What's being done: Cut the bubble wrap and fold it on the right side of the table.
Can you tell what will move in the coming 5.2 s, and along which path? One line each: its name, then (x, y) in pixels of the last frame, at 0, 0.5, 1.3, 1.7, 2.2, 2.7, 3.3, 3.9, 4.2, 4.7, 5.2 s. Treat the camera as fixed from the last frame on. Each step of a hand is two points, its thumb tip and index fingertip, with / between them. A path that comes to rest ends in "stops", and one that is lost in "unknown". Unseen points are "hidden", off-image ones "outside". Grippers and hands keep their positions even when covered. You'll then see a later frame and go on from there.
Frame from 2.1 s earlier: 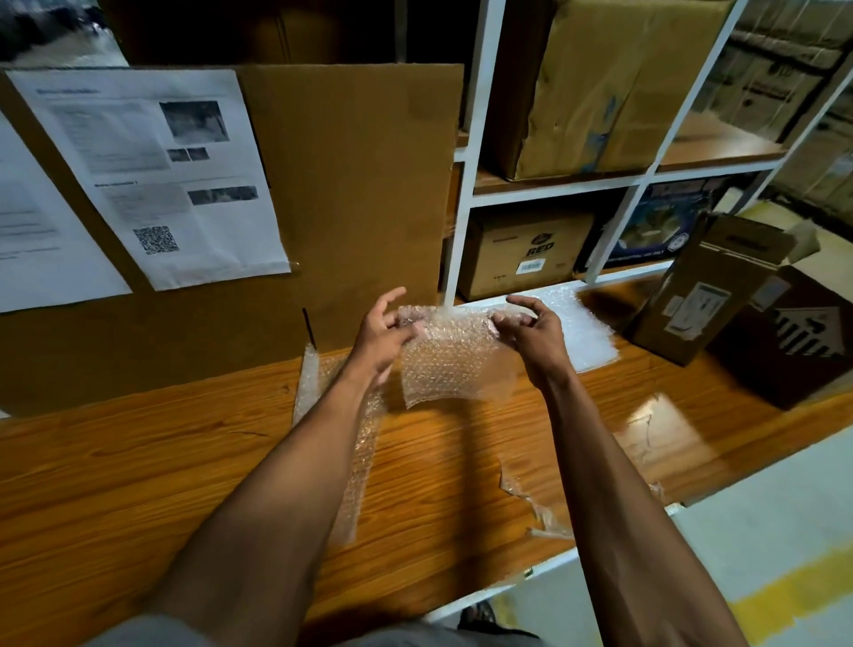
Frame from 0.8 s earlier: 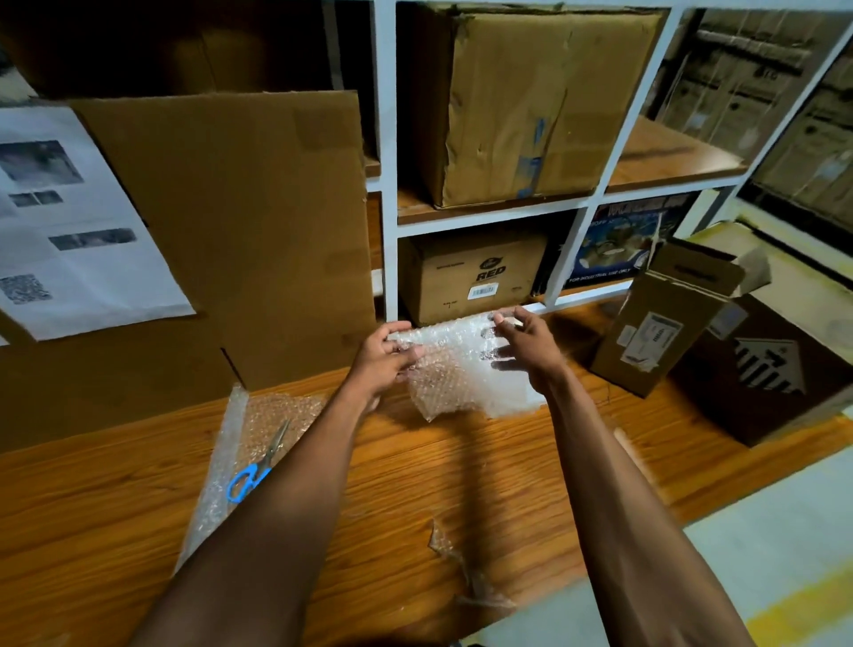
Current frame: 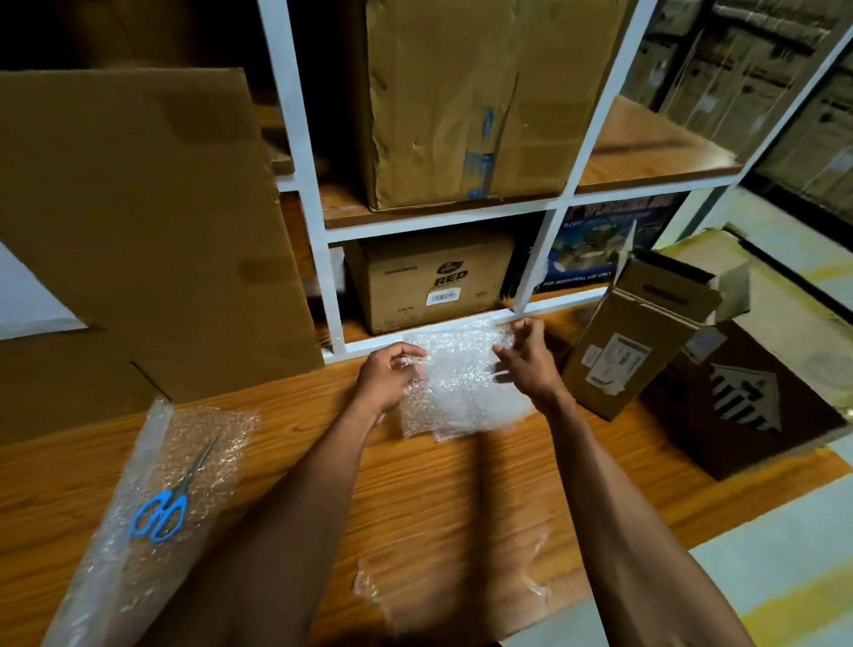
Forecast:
folded bubble wrap piece: (456, 380) (474, 373) (467, 374) stops
blue-handled scissors: (173, 498) (173, 498) (173, 498) (173, 498) (173, 498) (173, 498) (173, 498) (159, 511) (152, 520) (145, 545) (136, 537)
bubble wrap sheet: (149, 523) (149, 523) (149, 523) (149, 523) (149, 523) (149, 523) (149, 523) (167, 528) (170, 530) (151, 543) (162, 543)
left hand: (419, 372)/(426, 355) (444, 362)/(442, 340) (439, 353)/(425, 332) (466, 378)/(443, 348) (441, 366)/(421, 344) (392, 420)/(391, 407) (186, 527)/(193, 499) (122, 562)/(128, 529) (118, 559)/(113, 545) (100, 584)/(88, 564) (76, 571)/(82, 541)
right hand: (498, 346)/(513, 328) (515, 347)/(501, 326) (489, 347)/(485, 319) (475, 362)/(479, 336) (503, 356)/(510, 338) (450, 403)/(447, 390) (234, 543)/(244, 512) (151, 598)/(184, 557) (187, 561)/(211, 522) (188, 545)/(212, 533) (192, 564)/(187, 570)

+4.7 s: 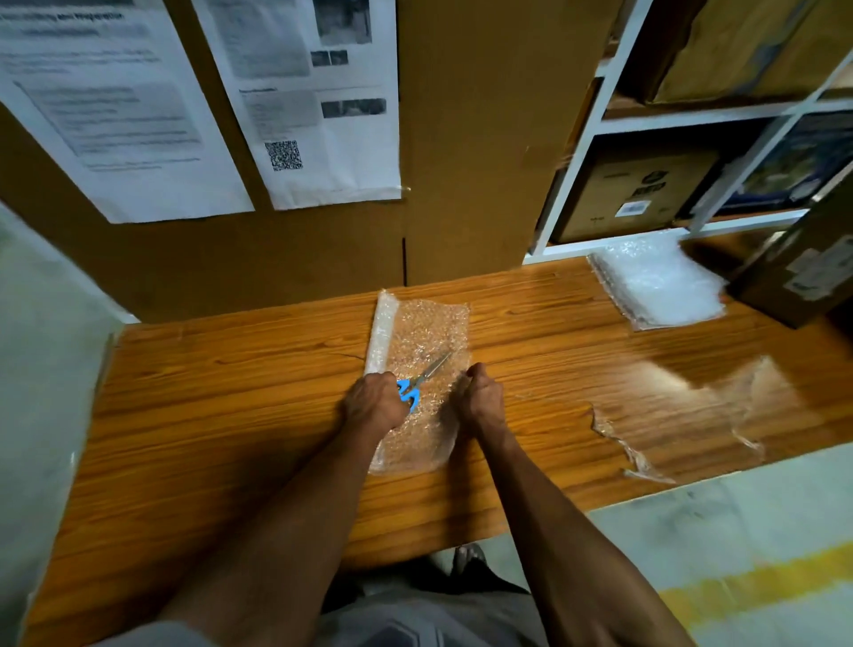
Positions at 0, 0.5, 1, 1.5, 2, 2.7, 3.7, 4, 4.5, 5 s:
blue-handled scissors: (416, 384) (409, 377) (445, 350) (451, 348) (444, 338) (451, 368) (401, 342) (426, 346) (446, 304) (451, 306)
bubble wrap sheet: (418, 384) (430, 383) (492, 381) (486, 376) (467, 375) (490, 374) (489, 381) (492, 382) (490, 394) (498, 396)
left hand: (406, 400)/(390, 388) (389, 389)/(384, 371) (430, 369)/(424, 359) (437, 373)/(441, 363) (430, 362)/(430, 352) (448, 396)/(450, 396) (409, 362)/(403, 364) (432, 368)/(429, 364) (454, 323)/(451, 319) (457, 321)/(453, 318)
right hand: (461, 383)/(471, 379) (464, 398)/(464, 400) (509, 403)/(533, 393) (434, 413)/(429, 399) (437, 435)/(457, 387) (445, 431)/(461, 388) (492, 440)/(508, 404) (474, 426)/(475, 389) (491, 398)/(497, 347) (470, 368)/(497, 321)

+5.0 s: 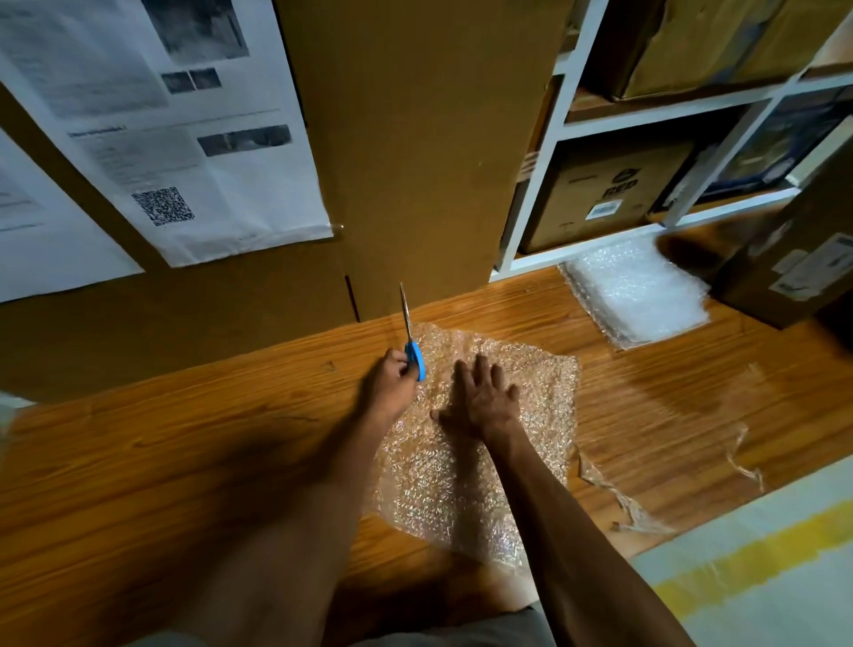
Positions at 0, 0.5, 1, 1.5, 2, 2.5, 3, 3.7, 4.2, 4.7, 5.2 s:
blue-handled scissors: (412, 343) (423, 356) (421, 427) (401, 521) (393, 615) (408, 607) (416, 598) (425, 598) (427, 596) (430, 579) (437, 555)
bubble wrap sheet: (475, 440) (473, 440) (479, 443) (470, 466) (477, 465) stops
left hand: (419, 364)/(415, 362) (420, 376)/(416, 365) (435, 468)/(433, 451) (409, 563)/(421, 546) (401, 645)/outside (423, 632)/outside (431, 624)/(417, 636) (431, 622)/(426, 638) (431, 619)/(431, 634) (435, 601)/(434, 618) (443, 574)/(442, 592)
right hand: (438, 418)/(466, 357) (440, 416)/(463, 383) (451, 517)/(460, 486) (454, 571)/(449, 531) (468, 540)/(469, 554) (467, 568)/(469, 533) (453, 561)/(463, 511) (447, 569)/(458, 515) (459, 570)/(463, 514) (463, 566)/(464, 514) (463, 573)/(462, 514)

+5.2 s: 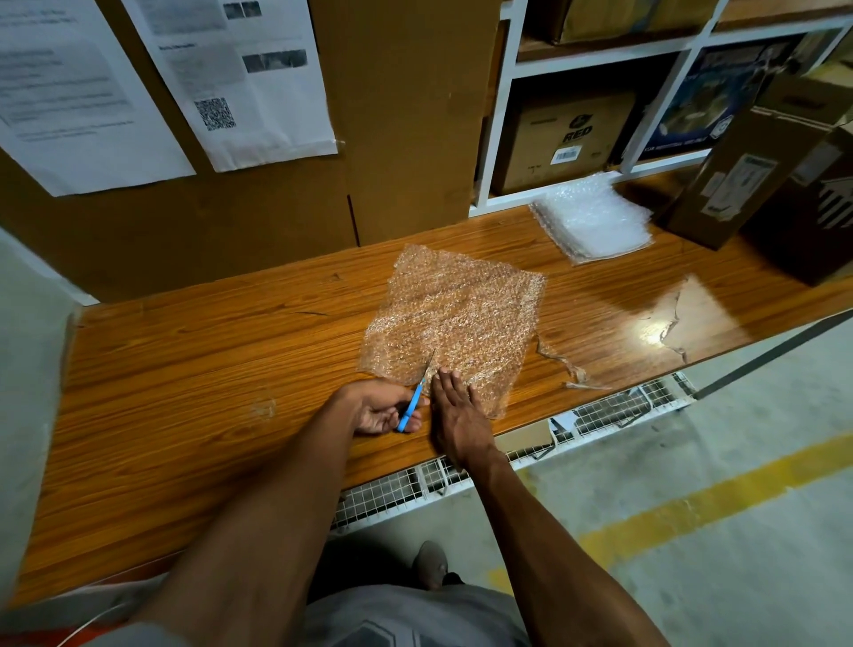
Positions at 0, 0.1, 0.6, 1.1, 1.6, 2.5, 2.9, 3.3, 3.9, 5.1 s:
blue-handled scissors: (418, 391) (421, 389) (419, 390) (425, 377) (431, 377) (430, 359) (429, 359) (435, 363) (439, 359) (448, 345)
left hand: (423, 405)/(422, 417) (427, 406)/(422, 418) (429, 404)/(423, 416) (424, 393)/(427, 403) (434, 390)/(433, 405) (440, 369)/(430, 389) (441, 366)/(435, 385) (439, 375)/(441, 385) (448, 372)/(448, 384) (451, 354)/(452, 369)
right hand: (440, 413)/(440, 372) (441, 412)/(439, 372) (440, 392)/(452, 357) (438, 392)/(455, 354) (436, 390)/(456, 355) (421, 381)/(462, 360) (447, 369)/(464, 351) (451, 374)/(471, 338) (450, 370)/(473, 340) (462, 355)/(477, 326)

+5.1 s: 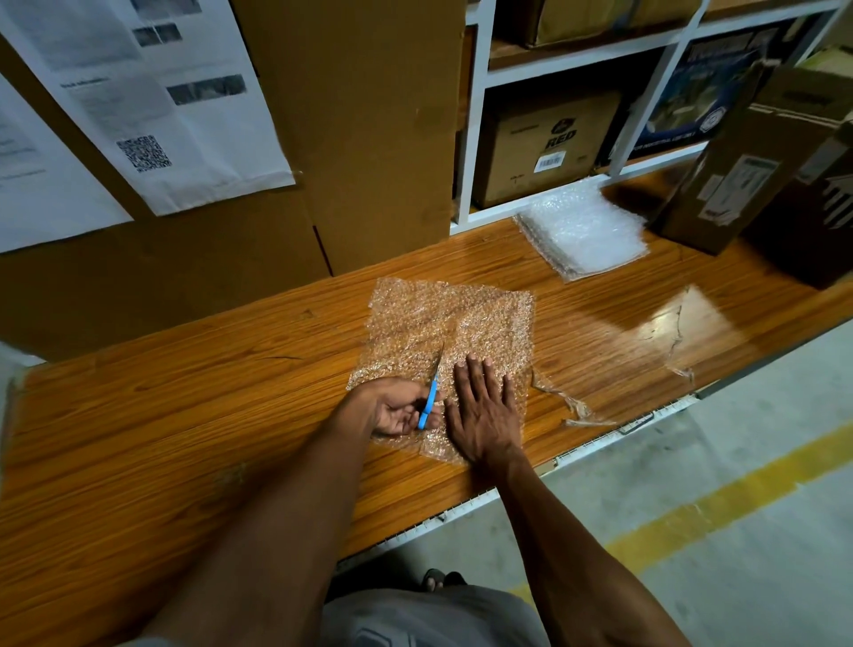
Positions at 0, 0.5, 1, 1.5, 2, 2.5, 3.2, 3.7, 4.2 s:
blue-handled scissors: (433, 388) (437, 377) (441, 370) (441, 356) (443, 352) (446, 345) (451, 337) (449, 334) (446, 330)
left hand: (436, 399)/(440, 414) (441, 391)/(443, 407) (442, 386)/(445, 394) (446, 372)/(450, 378) (441, 367)/(448, 375) (452, 361)/(454, 369) (454, 354)/(455, 362) (452, 348)/(453, 360) (451, 345)/(451, 355)
right hand: (449, 398)/(464, 363) (450, 398)/(464, 362) (448, 397)/(463, 363) (443, 401)/(459, 355) (457, 357)/(471, 327) (459, 359)/(471, 328) (449, 362)/(470, 321) (455, 352)/(471, 320) (451, 354)/(474, 311)

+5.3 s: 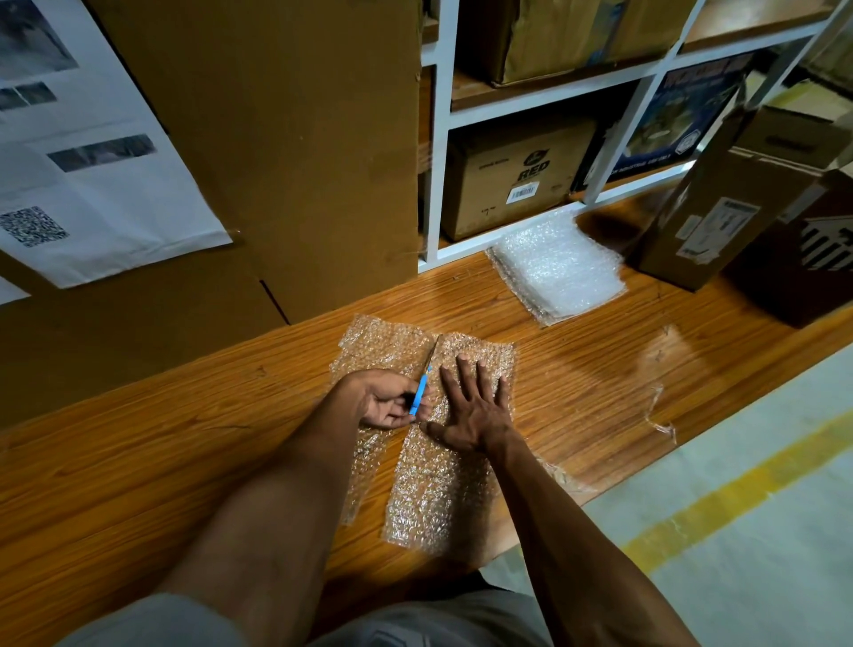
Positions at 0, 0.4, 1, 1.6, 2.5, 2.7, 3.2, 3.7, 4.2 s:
blue-handled scissors: (424, 379) (424, 368) (398, 361) (348, 412) (306, 440) (324, 445) stops
bubble wrap sheet: (420, 432) (421, 429) (339, 424) stops
bubble wrap strip: hidden hidden (449, 446) (457, 455) (460, 465) (460, 465) (458, 447) (451, 420) (464, 370)
left hand: (424, 392)/(432, 398) (428, 383)/(431, 390) (401, 368)/(410, 377) (339, 420)/(328, 404) (376, 415)/(371, 422) (428, 444)/(409, 445) (432, 437)/(422, 438) (428, 400)/(425, 374) (401, 384)/(419, 368)
right hand: (423, 424)/(445, 365) (422, 426)/(446, 365) (421, 426)/(447, 365) (428, 437)/(460, 394) (462, 446)/(495, 420) (487, 453)/(524, 423) (503, 428)/(495, 434) (491, 399)/(472, 383) (497, 378)/(501, 387)

